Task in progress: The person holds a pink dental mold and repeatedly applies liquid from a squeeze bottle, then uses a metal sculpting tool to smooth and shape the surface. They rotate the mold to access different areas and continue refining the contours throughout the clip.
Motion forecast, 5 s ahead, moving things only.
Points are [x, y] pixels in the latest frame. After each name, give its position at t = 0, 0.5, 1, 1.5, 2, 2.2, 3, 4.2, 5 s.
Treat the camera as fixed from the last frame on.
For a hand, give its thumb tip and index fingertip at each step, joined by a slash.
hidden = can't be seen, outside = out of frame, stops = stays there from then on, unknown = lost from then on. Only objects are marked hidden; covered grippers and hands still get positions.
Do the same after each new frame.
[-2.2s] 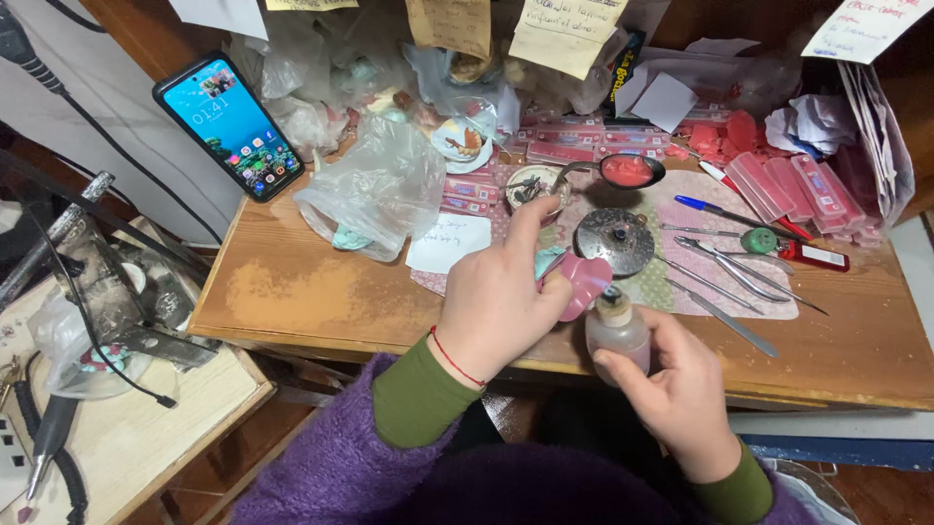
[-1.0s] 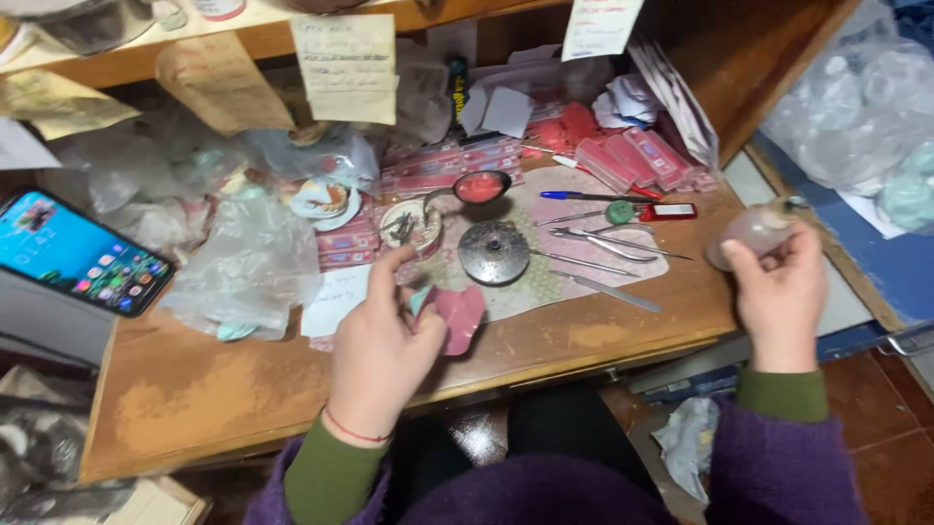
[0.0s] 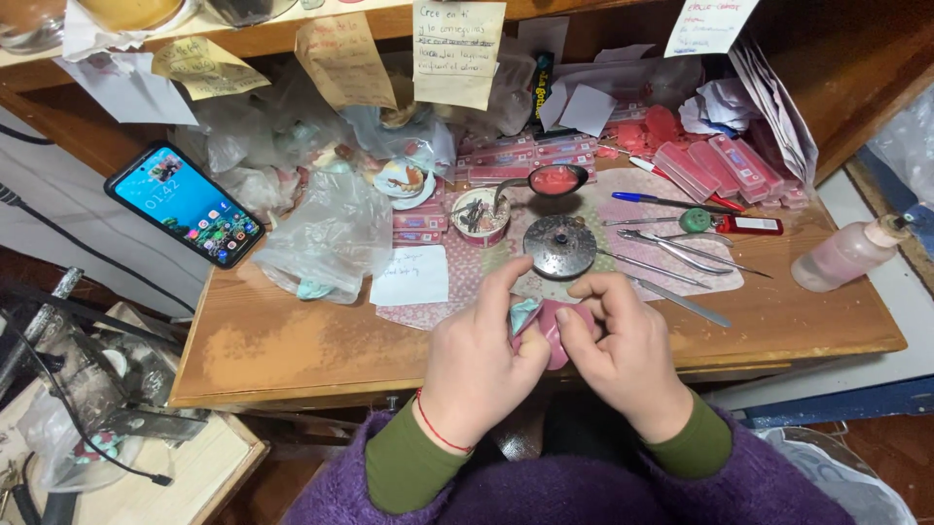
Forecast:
pink and teal dental mold: [552, 330] [551, 318] [543, 326] [532, 332] [538, 338] [543, 337] [550, 340] [547, 339] [553, 352]
left hand: [532, 324]/[525, 259] [546, 350]/[554, 331] [527, 353]/[529, 339] [529, 360]/[526, 348] [539, 365]/[530, 340] [538, 362]/[533, 339] [545, 362]/[545, 351] [530, 352]/[540, 345] [534, 411]/[496, 330]
right hand: [565, 311]/[579, 293] [568, 306]/[583, 282] [562, 374]/[571, 287] [550, 373]/[550, 334] [556, 358]/[562, 332] [559, 355]/[561, 339] [574, 358]/[571, 340] [572, 358]/[571, 348] [583, 368]/[559, 348]

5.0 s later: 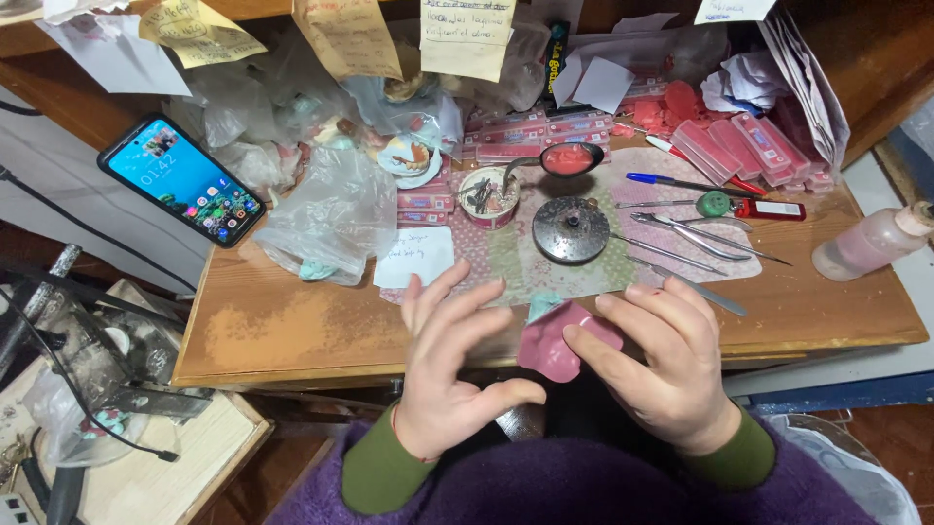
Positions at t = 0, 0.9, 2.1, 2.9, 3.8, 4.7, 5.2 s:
pink and teal dental mold: [563, 337] [519, 315] [568, 323] [529, 308] stops
translucent squeeze bottle: [870, 244] [870, 244] [798, 281] [659, 316] [563, 331] [576, 337] [591, 340]
left hand: [543, 396]/[505, 313] [509, 306]/[488, 243] [562, 332]/[569, 287] [508, 303]/[495, 229] [499, 298]/[481, 223] stops
right hand: [594, 353]/[570, 332] [562, 366]/[577, 330] [744, 294]/[818, 271] [631, 340]/[674, 278] [562, 352]/[582, 300] [574, 355]/[591, 308] [586, 357]/[605, 314]

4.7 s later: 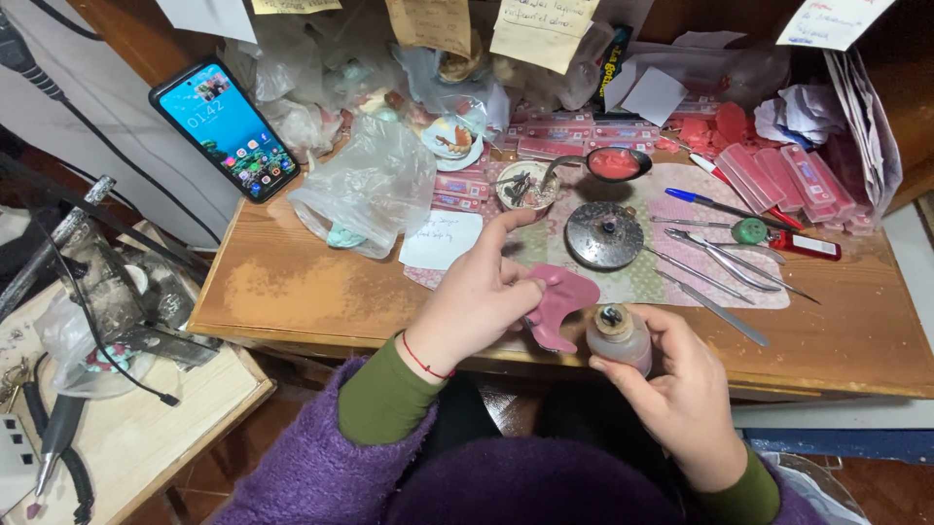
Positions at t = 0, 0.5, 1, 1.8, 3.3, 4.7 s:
pink and teal dental mold: [556, 303] [556, 305] [570, 311] [583, 333] [645, 365] [597, 353]
translucent squeeze bottle: [619, 340] [629, 346] [631, 352] [923, 294] [896, 294] [896, 294]
left hand: [535, 290]/[531, 219] [534, 293]/[531, 220] [548, 297]/[543, 224] [565, 323]/[569, 251] [630, 380]/[685, 362] [591, 350]/[577, 261]
right hand: [599, 361]/[624, 317] [610, 365]/[636, 326] [610, 370]/[636, 328] [889, 303]/outside [641, 380]/[657, 353] [623, 343]/[604, 341]

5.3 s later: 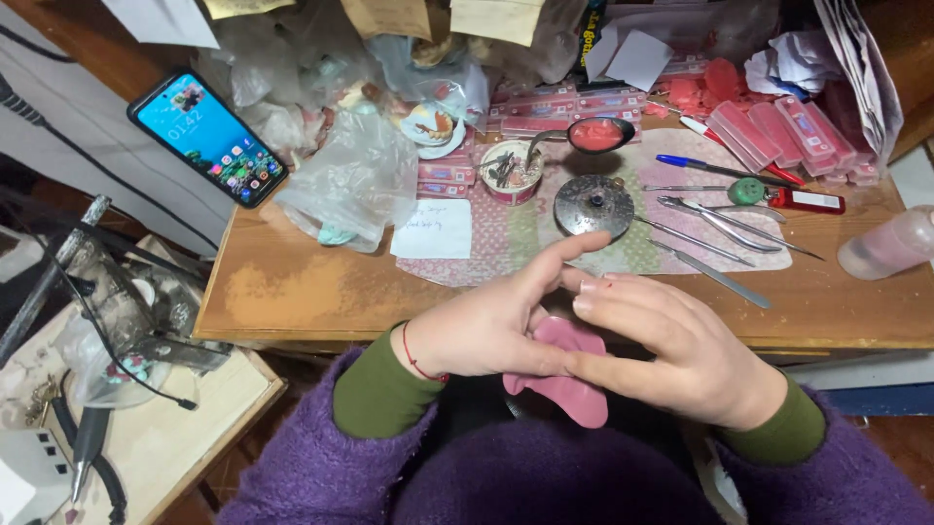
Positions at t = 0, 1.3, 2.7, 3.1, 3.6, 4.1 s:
pink and teal dental mold: [560, 367] [585, 345] [591, 328] [581, 324] [580, 328] [555, 314]
left hand: [567, 369]/[603, 235] [578, 385]/[587, 367] [554, 372]/[582, 361] [571, 355]/[547, 254] [562, 321]/[535, 243] [547, 300]/[519, 218]
right hand: [597, 374]/[574, 354] [593, 369]/[586, 336] [593, 371]/[605, 338] [590, 352]/[589, 338] [589, 341]/[583, 344] [899, 250]/outside

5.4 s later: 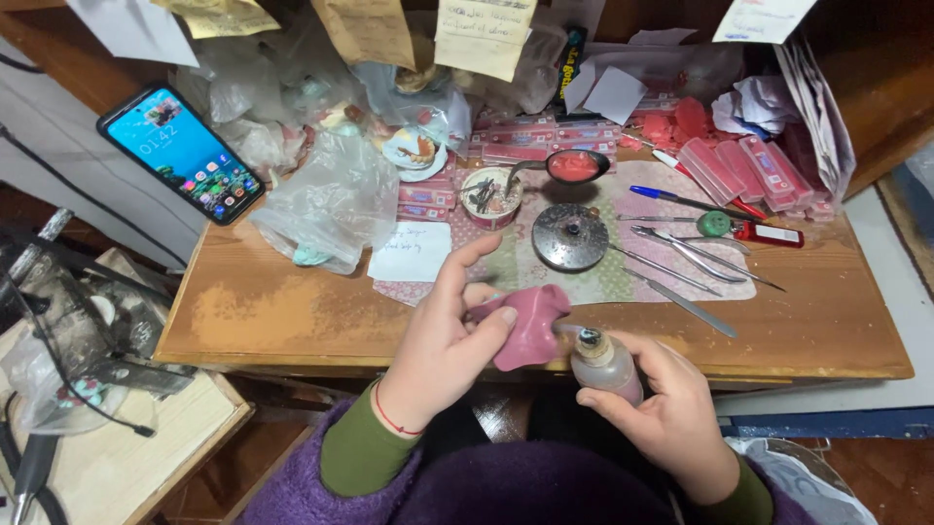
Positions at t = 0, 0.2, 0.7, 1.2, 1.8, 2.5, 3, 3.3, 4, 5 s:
pink and teal dental mold: [527, 325] [520, 336] [479, 321] [451, 310] [470, 315] [488, 326] [501, 334] [502, 336] [498, 346] [504, 335]
translucent squeeze bottle: [606, 369] [701, 339] [894, 286] [834, 281] stops
flat metal sculpting tool: [683, 303] [683, 303] [683, 303] [684, 289] [701, 286] [643, 370] [620, 375] [619, 376] [620, 389] [666, 378]
left hand: [510, 315]/[492, 240] [510, 327]/[500, 258] [488, 325]/[482, 262] [461, 311]/[450, 251] [475, 320]/[462, 258] [494, 335]/[480, 264] [503, 341]/[488, 266] [504, 343]/[491, 266] [501, 353]/[497, 273] [498, 329]/[504, 280]
right hand: [583, 397]/[603, 339] [658, 368]/[693, 314] [840, 294]/[885, 284] [707, 321]/[701, 309] [712, 326]/[701, 312] [649, 388]/[624, 347] [571, 374]/[587, 362] [570, 371]/[589, 361] [564, 384]/[585, 376] [605, 358]/[626, 355]

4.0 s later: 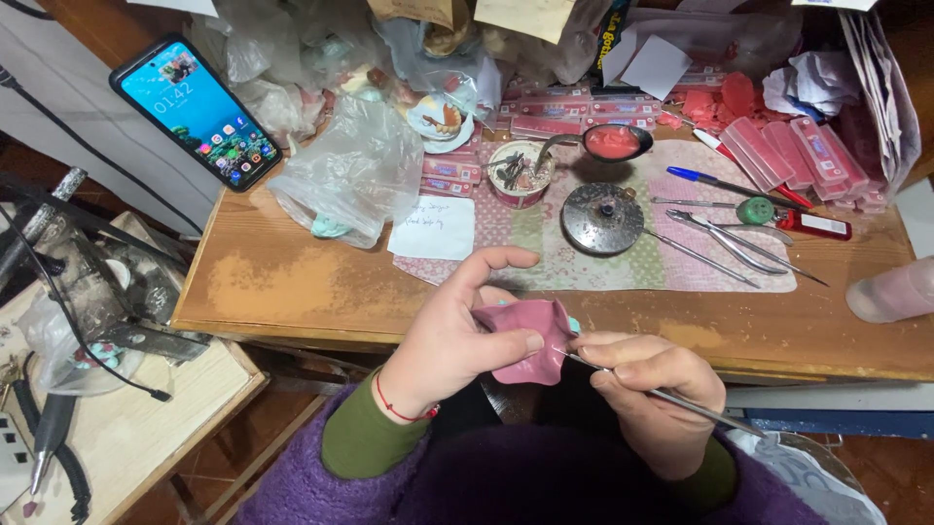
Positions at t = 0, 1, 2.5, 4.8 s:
pink and teal dental mold: [530, 338] [535, 327] [498, 322] [501, 302]
translucent squeeze bottle: [895, 292] [895, 292] [862, 297] [871, 285]
flat metal sculpting tool: [664, 394] [736, 392] [878, 363] hidden
left hand: [534, 346]/[533, 261] [530, 321]/[538, 268] [509, 305]/[505, 246] [516, 293]/[514, 237]
right hand: [596, 382]/[621, 376] [644, 358]/[668, 358] [815, 311]/[877, 316] [893, 390]/[869, 353]

